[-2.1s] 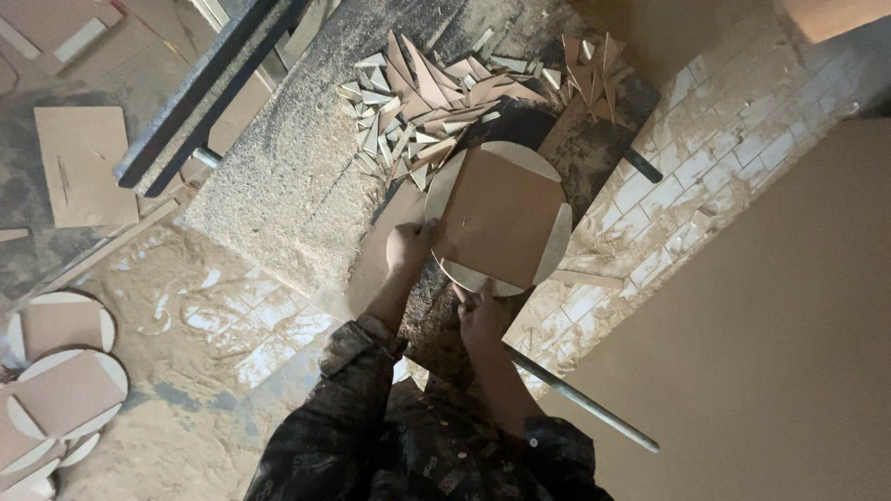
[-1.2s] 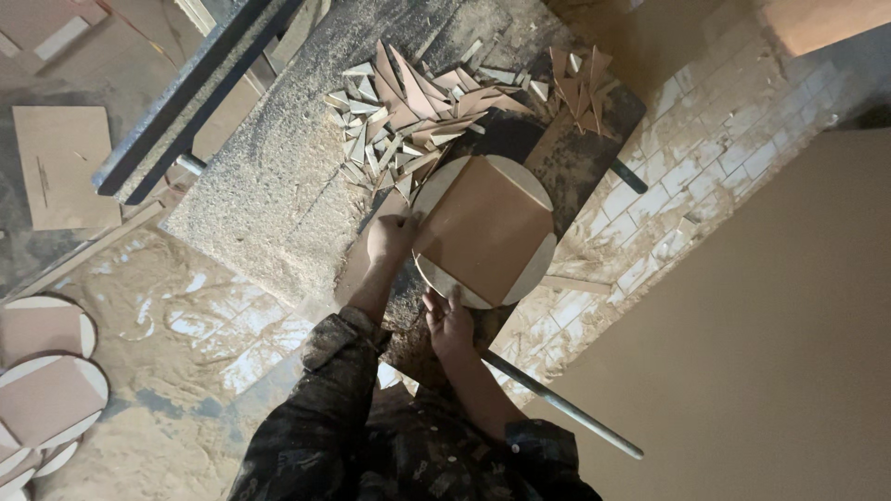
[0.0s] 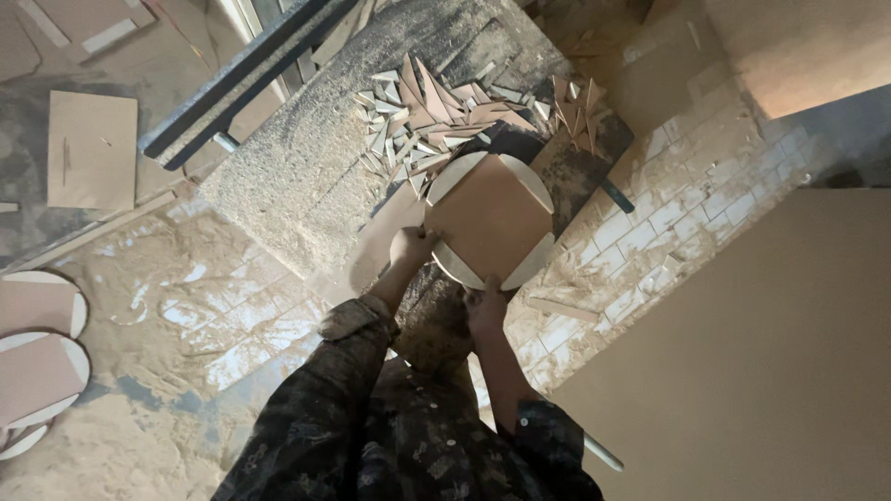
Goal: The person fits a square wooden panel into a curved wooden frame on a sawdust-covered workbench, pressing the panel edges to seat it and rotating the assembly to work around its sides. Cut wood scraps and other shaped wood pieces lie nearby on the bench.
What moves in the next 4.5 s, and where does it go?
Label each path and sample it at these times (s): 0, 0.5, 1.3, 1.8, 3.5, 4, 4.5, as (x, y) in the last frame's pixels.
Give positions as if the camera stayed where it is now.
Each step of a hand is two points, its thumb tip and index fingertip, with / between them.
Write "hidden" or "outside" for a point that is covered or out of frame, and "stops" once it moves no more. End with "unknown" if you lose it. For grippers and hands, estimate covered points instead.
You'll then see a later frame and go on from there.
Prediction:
round wooden panel with pale rim pieces: (490, 223) (486, 228) (482, 230) (482, 251) hidden hidden hidden
left hand: (442, 229)/(434, 238) (433, 230)/(425, 240) (431, 215)/(417, 224) (444, 247)/(439, 252) unknown
right hand: (496, 267)/(486, 269) (479, 279)/(466, 280) (462, 275)/(450, 278) (486, 313)/(470, 311) outside outside outside

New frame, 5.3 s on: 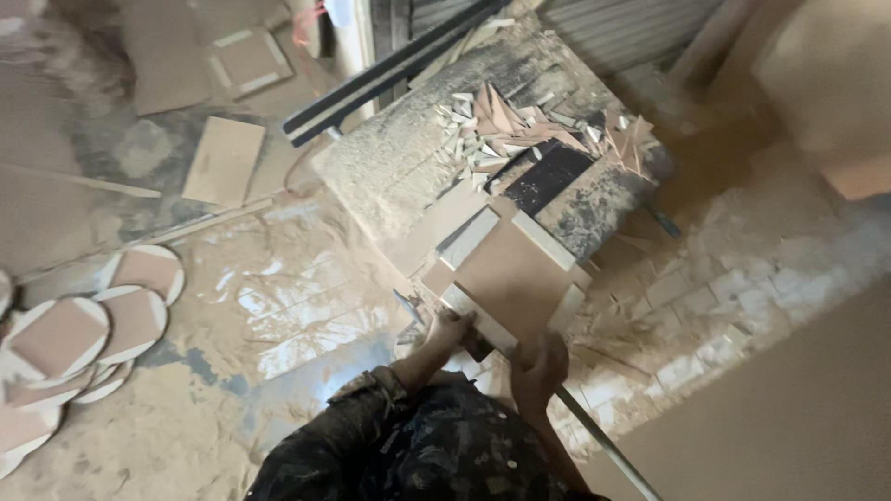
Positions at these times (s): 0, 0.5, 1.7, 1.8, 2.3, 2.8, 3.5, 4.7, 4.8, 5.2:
square wooden panel with four pale strips: (510, 278) (531, 241) (527, 245) (527, 245) (531, 247) (545, 232) (534, 248) (529, 252) stops
left hand: (476, 313)/(475, 325) (485, 265)/(481, 282) (473, 265)/(469, 279) (471, 266)/(468, 280) (484, 268)/(479, 280) (500, 250)/(492, 264) (478, 265)/(469, 275) (477, 276)/(467, 289) (477, 277)/(466, 290) (477, 285)/(468, 299)
right hand: (518, 345)/(542, 332) (545, 305)/(544, 304) (535, 317)/(522, 323) (535, 314)/(521, 320) (538, 318)/(521, 321) (551, 294)/(537, 294) (537, 314)/(526, 315) (520, 316)/(505, 316) (520, 317)/(505, 317) (523, 322)/(508, 323)

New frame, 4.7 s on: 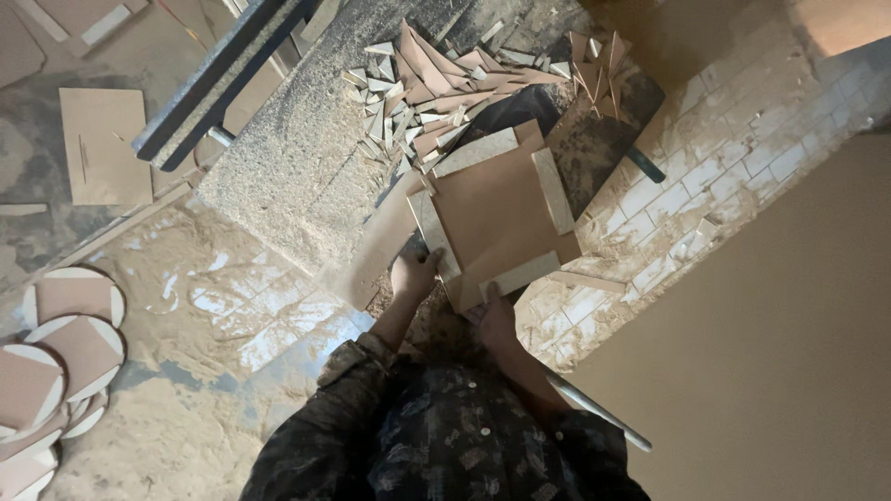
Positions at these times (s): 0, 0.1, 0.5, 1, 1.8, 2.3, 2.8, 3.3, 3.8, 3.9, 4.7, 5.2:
square wooden panel with four pale strips: (494, 216) (494, 216) (494, 219) (494, 217) (502, 211) (515, 190) (498, 210) (496, 211) (504, 210) (506, 206) (499, 213) (500, 213)
left hand: (442, 250)/(433, 264) (442, 251)/(432, 265) (443, 261)/(437, 274) (442, 253)/(433, 258) (445, 233)/(433, 244) (460, 205)/(450, 214) (438, 224)/(425, 237) (432, 242)/(420, 258) (436, 231)/(422, 248) (440, 224)/(425, 239) (425, 220)/(410, 227) (423, 204)/(408, 217)
right hand: (495, 282)/(479, 279) (495, 283)/(480, 281) (498, 287)/(483, 287) (493, 284)/(480, 282) (485, 273)/(466, 273) (497, 246)/(478, 247) (521, 264)/(501, 264) (513, 269)/(499, 270) (514, 266)/(499, 263) (516, 261)/(498, 260) (495, 271)/(470, 273) (511, 278)/(487, 278)

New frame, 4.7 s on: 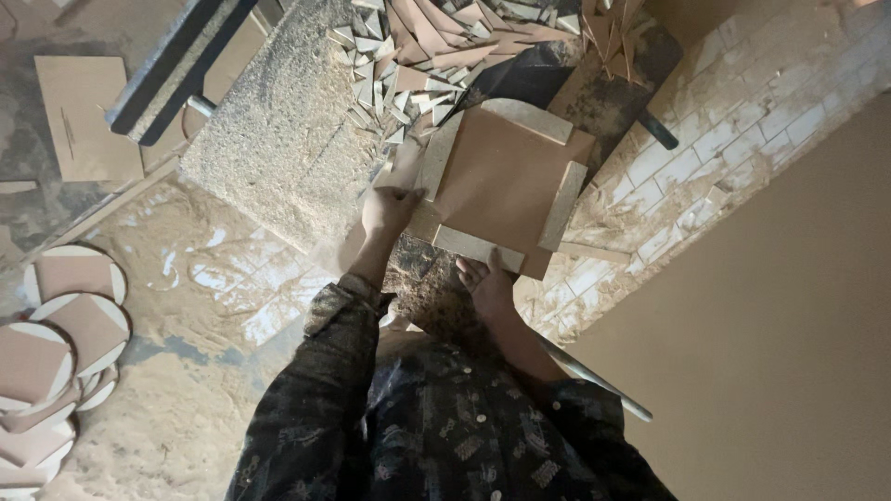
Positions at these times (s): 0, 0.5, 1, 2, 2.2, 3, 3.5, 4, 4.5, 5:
square wooden panel with four pale strips: (501, 184) (502, 184) (496, 191) (494, 190) (488, 191) (493, 187) (504, 178) (529, 149) (504, 192) (500, 192)
left hand: (424, 193)/(408, 200) (422, 176)/(406, 190) (415, 176)/(396, 194) (449, 232)/(438, 234) (437, 219)/(427, 218) (435, 210)/(425, 209) (443, 194)/(432, 199) (465, 156)/(451, 164) (445, 216)/(436, 229) (446, 222)/(437, 230)
right hand: (497, 245)/(471, 247) (513, 252)/(489, 251) (499, 262)/(477, 262) (478, 259)/(457, 256) (467, 262)/(449, 258) (506, 257)/(492, 255) (508, 244)/(499, 239) (524, 217)/(521, 214) (513, 256)/(505, 253) (517, 253)/(508, 254)

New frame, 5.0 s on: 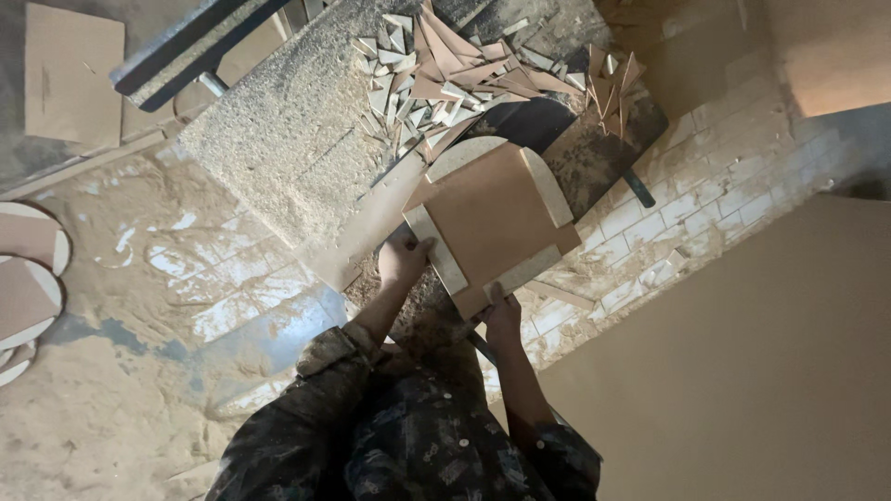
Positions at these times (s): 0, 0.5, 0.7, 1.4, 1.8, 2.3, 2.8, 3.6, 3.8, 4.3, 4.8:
square wooden panel with four pale strips: (489, 221) (489, 214) (488, 217) (487, 222) (494, 217) (498, 215) (495, 212) (500, 210) (501, 210) (517, 194) (493, 218)
left hand: (432, 241)/(422, 248) (430, 221)/(418, 229) (428, 220)/(413, 227) (427, 218)/(414, 224) (435, 228)/(422, 234) (440, 220)/(428, 230) (435, 203)/(421, 207) (442, 223)/(430, 236) (444, 221)/(429, 232) (458, 197)/(443, 209) (430, 216)/(415, 223)
right hand: (496, 283)/(486, 283) (488, 280)/(480, 276) (485, 280)/(478, 277) (480, 284)/(470, 281) (490, 287)/(482, 284) (498, 280)/(487, 279) (483, 272)/(475, 268) (478, 266)/(462, 266) (478, 264)/(461, 263) (486, 246)/(472, 245) (493, 273)/(474, 272)

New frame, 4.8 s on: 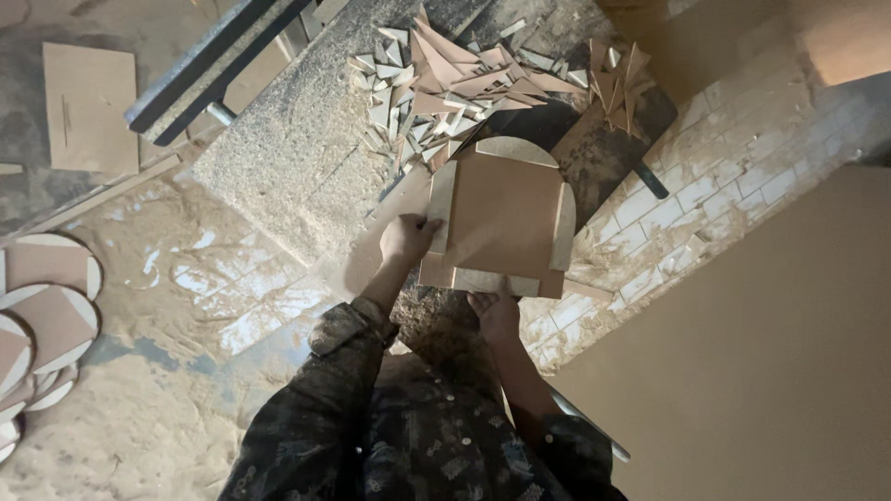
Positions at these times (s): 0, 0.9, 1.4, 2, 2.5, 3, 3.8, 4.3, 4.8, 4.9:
square wooden panel with four pale strips: (503, 218) (507, 205) (497, 221) (499, 217) (489, 216) (495, 218) (494, 208) (515, 188) (508, 195) (508, 194)
left hand: (440, 222)/(425, 229) (444, 205)/(434, 219) (433, 213)/(416, 222) (433, 199)/(420, 212) (405, 190)/(399, 199) (452, 251)/(441, 265) (448, 236)/(433, 249) (467, 212)/(452, 223) (458, 213)/(446, 221) (458, 209)/(447, 222)
right hand: (507, 274)/(487, 274) (504, 257)/(482, 253) (485, 272)/(462, 268) (504, 279)/(479, 278) (488, 277)/(460, 275) (479, 271)/(454, 272) (469, 263)/(445, 259) (488, 237)/(466, 235) (482, 242)/(457, 235) (484, 246)/(458, 241)

